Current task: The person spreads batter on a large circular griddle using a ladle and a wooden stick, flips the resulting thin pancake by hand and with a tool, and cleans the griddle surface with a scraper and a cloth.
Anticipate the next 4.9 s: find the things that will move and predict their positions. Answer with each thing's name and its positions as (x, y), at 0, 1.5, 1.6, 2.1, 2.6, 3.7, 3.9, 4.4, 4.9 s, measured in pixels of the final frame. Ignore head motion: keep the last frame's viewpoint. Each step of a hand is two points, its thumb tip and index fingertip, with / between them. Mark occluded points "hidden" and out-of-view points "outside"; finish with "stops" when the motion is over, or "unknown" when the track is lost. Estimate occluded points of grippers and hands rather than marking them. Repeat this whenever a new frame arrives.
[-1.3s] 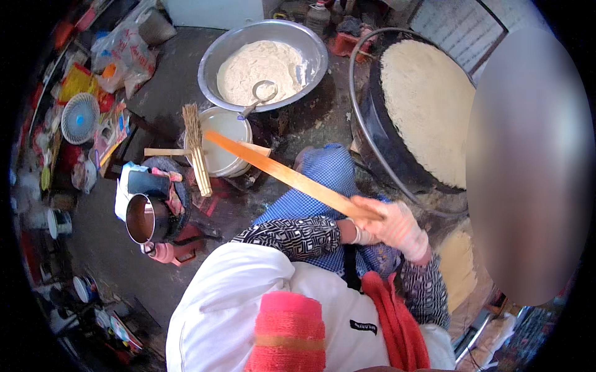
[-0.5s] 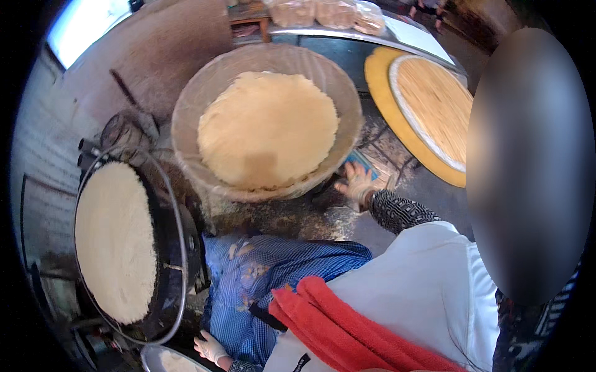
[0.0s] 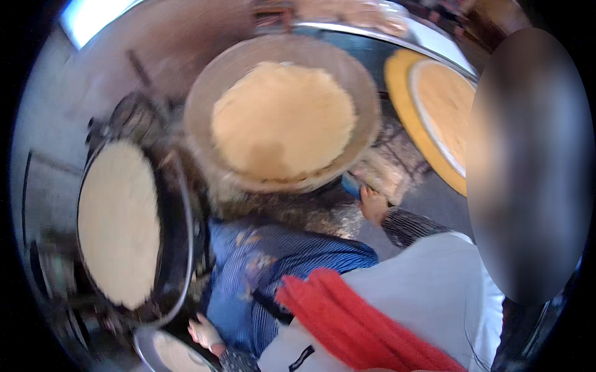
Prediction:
blue scraper: (354, 187) (179, 250) (176, 255) (171, 255) (172, 249) (165, 258) (163, 259) (141, 259) (137, 262)
large thin pancake: (119, 223) (126, 220) (124, 220) (133, 214) (150, 197) (136, 212) (134, 210) (121, 199) (122, 197)
round black griddle with metal ring: (128, 228) (133, 233) (129, 238) (144, 244) (144, 244) (144, 244) (135, 239) (136, 226) (136, 226)
left hand: (198, 313)/(190, 318) (181, 301)/(180, 303) (197, 284)/(197, 289) (221, 295)/(199, 298) (218, 296)/(201, 301) (151, 318)/(137, 314) (154, 314)/(145, 307) (252, 252)/(234, 243) (170, 319)/(158, 319)
right hand: (364, 205)/(367, 189) (177, 236)/(174, 237) (174, 241)/(171, 242) (169, 240)/(165, 241) (168, 234)/(164, 236) (168, 242)/(160, 249) (164, 246)/(157, 251) (141, 250)/(142, 247) (143, 253)/(141, 251)

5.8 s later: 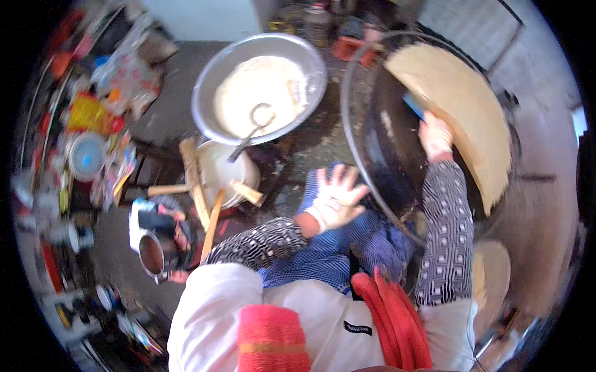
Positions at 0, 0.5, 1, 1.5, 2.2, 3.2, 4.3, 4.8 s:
blue scraper: (414, 106) (410, 94) (407, 156) (414, 97) hidden hidden hidden hidden
large thin pancake: (461, 112) (461, 123) (449, 136) (463, 134) (461, 134) (409, 121) (409, 121) (391, 125)
round black griddle with metal ring: (436, 130) (436, 130) (436, 130) (436, 130) (436, 130) (436, 130) (389, 134) (379, 133)
left hand: (360, 209)/(361, 185) (342, 203)/(336, 173) (346, 205)/(341, 175) (345, 212)/(342, 182) (335, 216)/(333, 188) (301, 187)/(301, 161) (282, 153)/(293, 140) (316, 216)/(327, 199)
right hand: (420, 121)/(422, 119) (423, 108)/(428, 107) (415, 160)/(420, 153) (414, 113)/(417, 112) (441, 131)/(442, 133) (332, 365)/(338, 367) (385, 203)/(390, 198) (344, 171)/(356, 144)

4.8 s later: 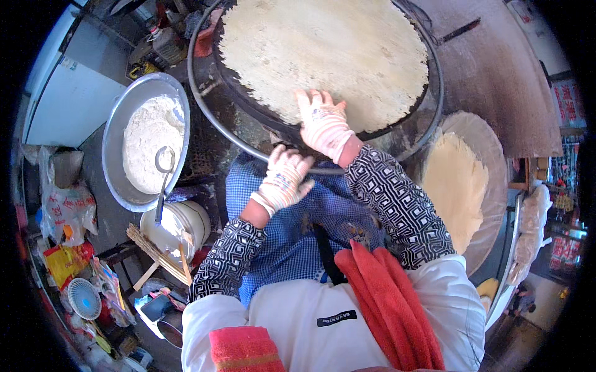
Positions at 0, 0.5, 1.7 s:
large thin pancake: (323, 58) (320, 29) (377, 99)
round black griddle with metal ring: (319, 69) (313, 61) (323, 56)
left hand: (309, 182)/(308, 159) (267, 71)/(273, 59) (273, 166)/(268, 149)
right hand: (307, 124)/(303, 92) (369, 72)/(370, 73) (465, 150)/(461, 149)

